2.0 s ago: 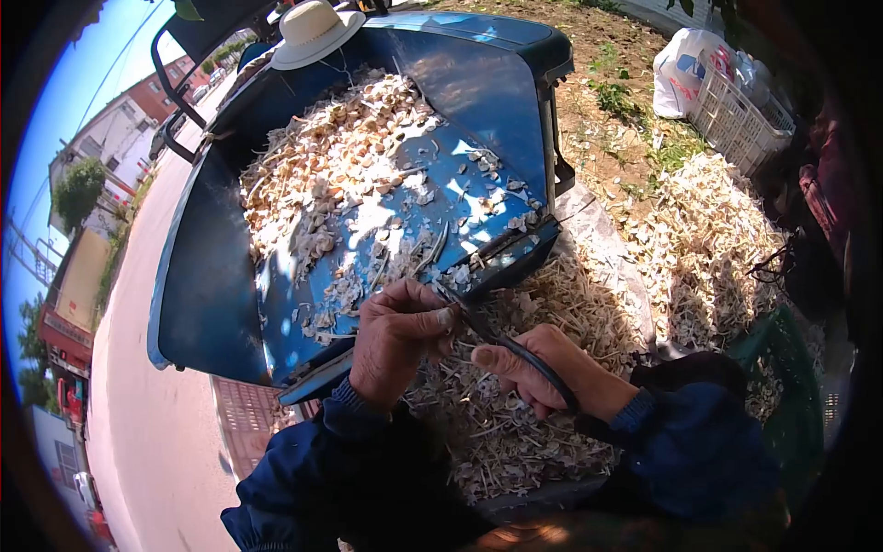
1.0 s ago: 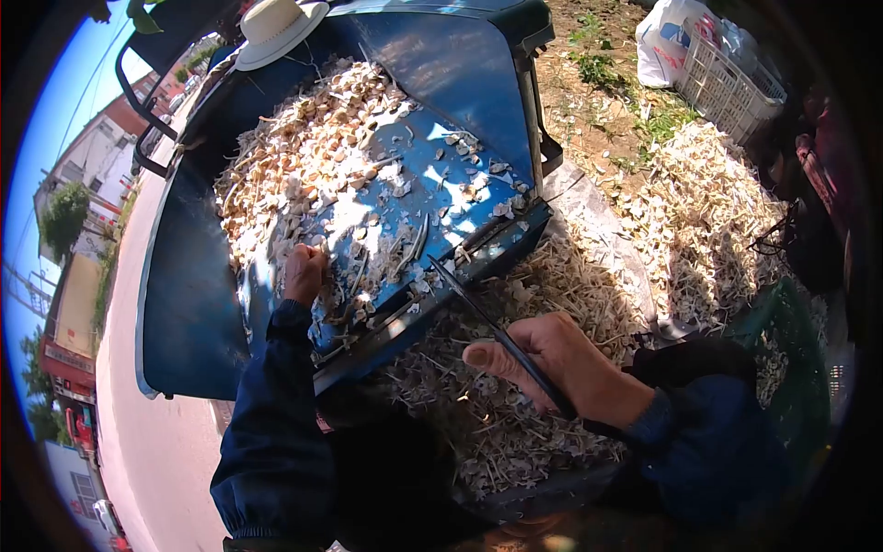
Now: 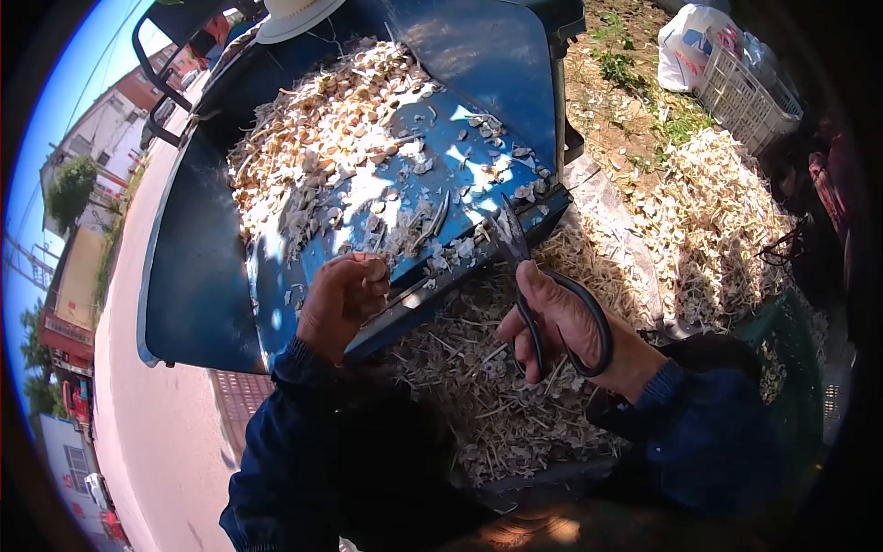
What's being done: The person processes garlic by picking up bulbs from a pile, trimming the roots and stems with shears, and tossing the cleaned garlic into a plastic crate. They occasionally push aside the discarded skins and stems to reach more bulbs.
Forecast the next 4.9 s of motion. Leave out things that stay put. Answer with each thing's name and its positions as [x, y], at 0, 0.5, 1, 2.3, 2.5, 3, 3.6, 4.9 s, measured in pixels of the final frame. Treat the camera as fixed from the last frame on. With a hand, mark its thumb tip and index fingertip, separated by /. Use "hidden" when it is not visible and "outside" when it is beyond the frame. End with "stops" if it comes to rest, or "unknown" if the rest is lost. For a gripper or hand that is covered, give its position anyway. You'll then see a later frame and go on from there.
black-handled metal shears: [531, 272] [517, 277] [524, 306] [480, 307] [499, 299] [548, 261] [520, 313] [570, 315]
pinkish garlic clove: hidden hidden hidden [417, 269] [426, 286] hidden hidden hidden
left hand: [369, 268]/[373, 269] [307, 213]/[307, 216] [311, 234]/[306, 231] [406, 277]/[420, 264] [407, 288]/[413, 284] [316, 200]/[318, 202] [348, 232]/[354, 228] [413, 457]/[413, 434]
right hand: [531, 258]/[519, 335] [509, 279]/[520, 347] [515, 317]/[533, 379] [456, 348]/[512, 326] [482, 323]/[521, 365] [547, 244]/[551, 342] [489, 330]/[534, 348] [530, 377]/[554, 399]

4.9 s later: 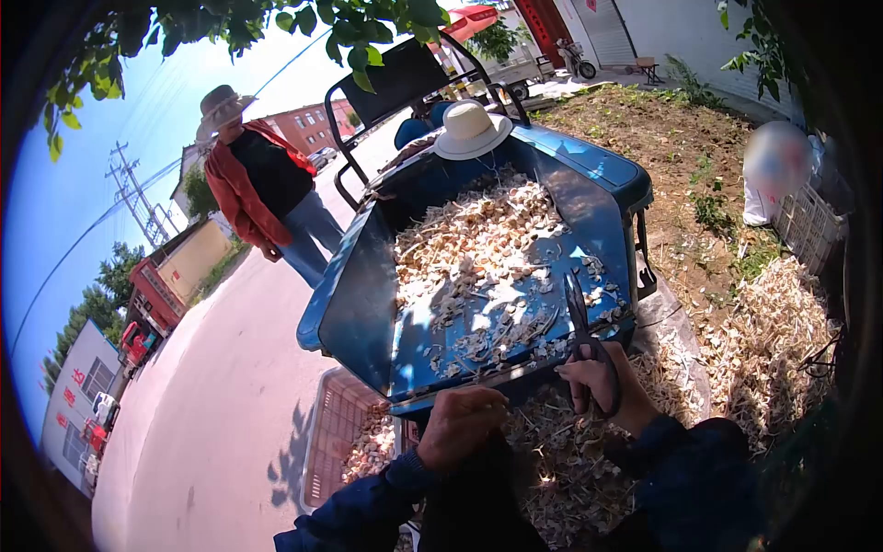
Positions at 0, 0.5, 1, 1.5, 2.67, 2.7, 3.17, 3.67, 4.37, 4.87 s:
black-handled metal shears: [585, 342] [616, 362] [620, 350] [612, 315] [622, 319] [623, 319] [627, 303] [600, 314] [618, 330] [617, 336]
left hand: [502, 415]/[505, 405] outside [381, 420]/[376, 417] [441, 263]/[424, 268] [504, 286]/[502, 275] [501, 288]/[498, 277] [435, 235]/[427, 232] [499, 259]/[498, 257] [445, 268]/[438, 271] [507, 283]/[510, 275]
right hand: [565, 364]/[576, 384] [591, 366]/[600, 372] [595, 355]/[610, 367] [590, 331]/[602, 341] [612, 332]/[620, 331] [613, 334]/[621, 332] [609, 314]/[620, 320] [586, 329]/[594, 324] [603, 346]/[613, 342] [600, 345]/[622, 342]

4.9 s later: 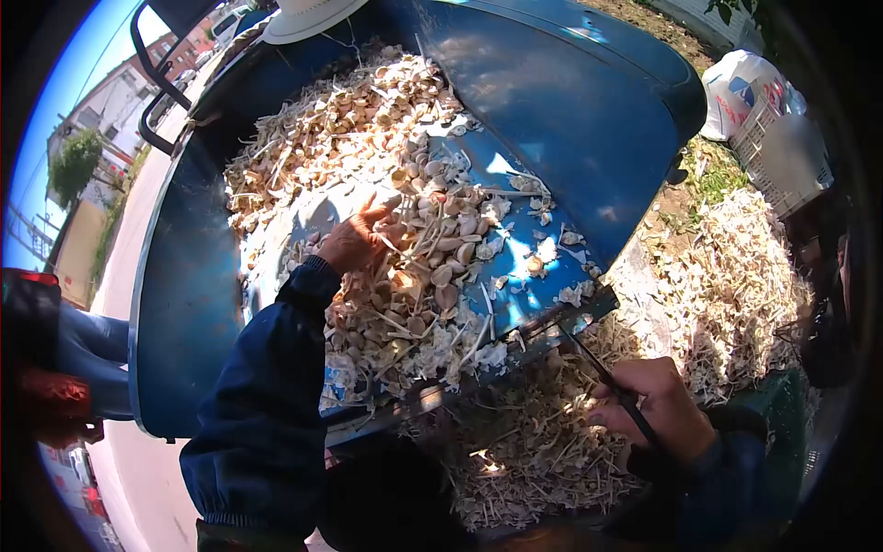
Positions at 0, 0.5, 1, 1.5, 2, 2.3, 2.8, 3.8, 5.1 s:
black-handled metal shears: [621, 395] [662, 368] [678, 389] [676, 413] [682, 441] [657, 441] [582, 466] [651, 475] [607, 434]
papery garlic clove: hidden hidden hidden hidden hidden [434, 296] [517, 432] hidden hidden
left hand: [383, 232]/[387, 215] [380, 357]/[363, 338] [417, 315]/[406, 313] [471, 309]/[451, 308] [453, 296]/[439, 283] [437, 295]/[430, 282] [529, 449]/[521, 430] [414, 382]/[415, 372] [565, 476]/[577, 452]
right hand: [592, 416]/[627, 402] [635, 395]/[651, 407] [646, 416]/[659, 428] [641, 444]/[660, 454] [649, 465]/[661, 476] [626, 472]/[649, 468] [563, 501]/[621, 457] [650, 498]/[621, 500] [576, 464]/[577, 471]

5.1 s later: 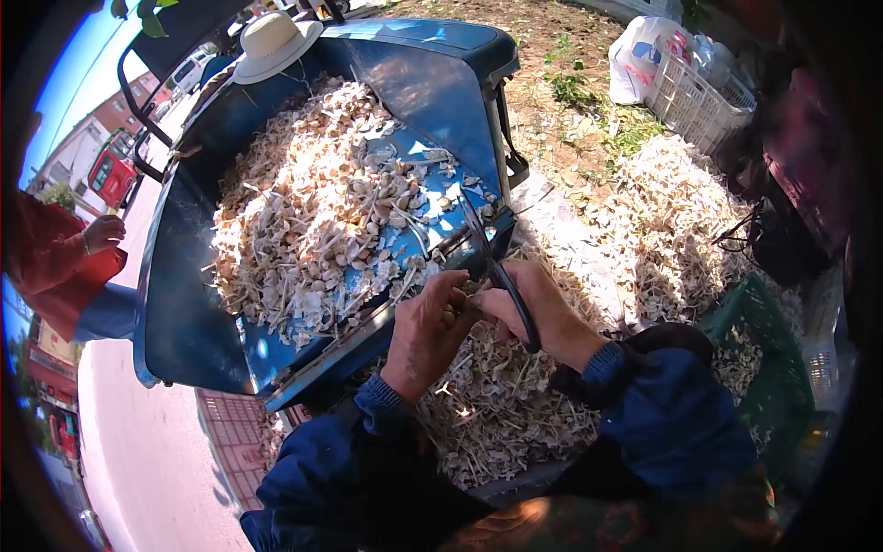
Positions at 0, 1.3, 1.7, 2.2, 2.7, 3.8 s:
black-handled metal shears: [495, 269] [630, 167] [572, 231] [519, 258] [515, 255] [503, 264]
cluster of garlic cloves: hidden hidden hidden [416, 265] [467, 275] [466, 305]
left hand: [473, 313]/[465, 273] [385, 216]/[383, 207] [403, 229]/[400, 223] [433, 269]/[431, 255] [482, 297]/[483, 274] [471, 317]/[470, 300]
right hand: [477, 297]/[487, 313] [605, 208]/[599, 224] [547, 251]/[565, 279] [495, 281]/[497, 305] [490, 276]/[476, 300] [477, 299]/[487, 306]

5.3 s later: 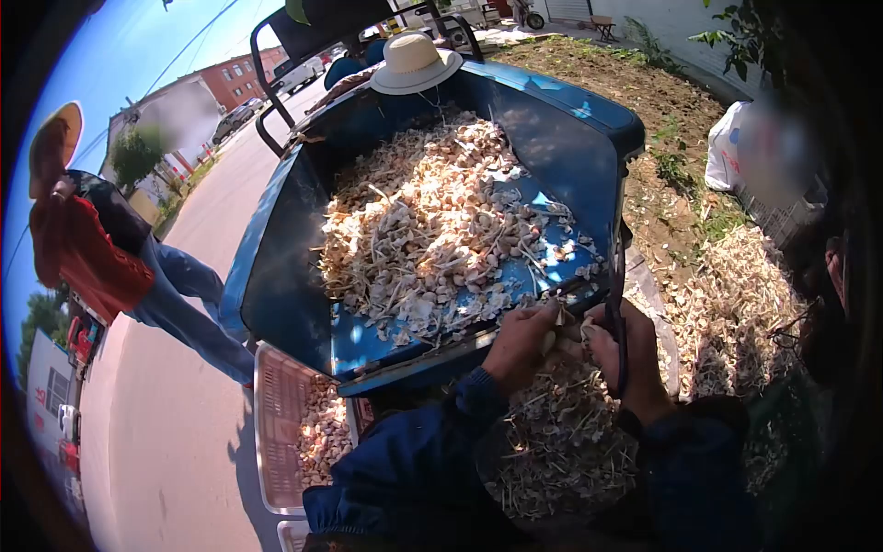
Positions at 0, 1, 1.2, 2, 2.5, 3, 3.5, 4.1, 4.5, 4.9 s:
black-handled metal shears: [617, 301] [623, 363] [626, 366] [644, 356] [675, 328] [689, 324] [671, 329] [665, 321] [664, 319] [675, 313]
cluster of garlic cloves: [568, 326] [595, 332] [594, 342] [599, 349] hidden hidden hidden hidden hidden hidden
left hand: [558, 305]/[574, 322] [595, 348]/[609, 341] [594, 353]/[606, 349] [609, 357]/[612, 354] [505, 238]/[504, 240] [518, 256]/[508, 253] [488, 248]/[494, 246] [296, 386]/[293, 381] [448, 299]/[444, 308] [467, 285]/[457, 283]
right hand: [592, 332]/[595, 326] [607, 394]/[648, 366] [609, 393]/[650, 367] [633, 368]/[634, 394] [673, 317]/[649, 370] [683, 320]/[666, 364] [664, 325]/[647, 368] [657, 318]/[642, 358] [654, 317]/[642, 355] [665, 311]/[655, 353]

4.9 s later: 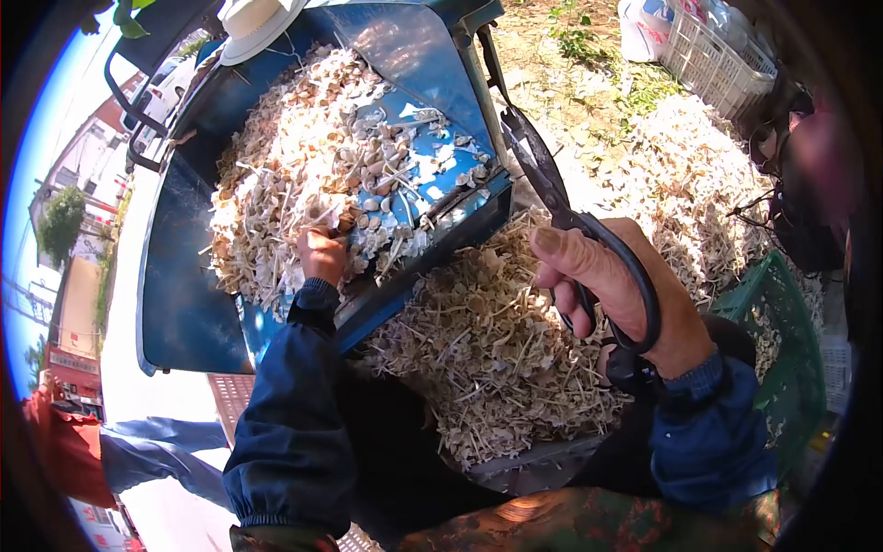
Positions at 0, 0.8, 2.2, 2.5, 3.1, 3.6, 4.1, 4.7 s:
black-handled metal shears: [570, 224] [554, 241] [495, 273] [477, 285] [495, 304] [576, 235] [604, 229] [510, 267]
unpeeled garlic clove: hidden [328, 260] [397, 249] [412, 264] [442, 287] hidden hidden hidden
left hand: [342, 234]/[332, 236] [323, 250]/[329, 245] [410, 257]/[406, 242] [427, 280]/[418, 265] [443, 295]/[441, 291] [351, 197]/[346, 212] [365, 207]/[356, 208] [434, 244]/[434, 235]
right hand: [537, 228]/[553, 289] [520, 254]/[540, 306] [474, 319]/[536, 288] [469, 330]/[519, 285] [469, 331]/[516, 329] [563, 236]/[558, 312] [582, 235]/[572, 299] [498, 308]/[543, 287]

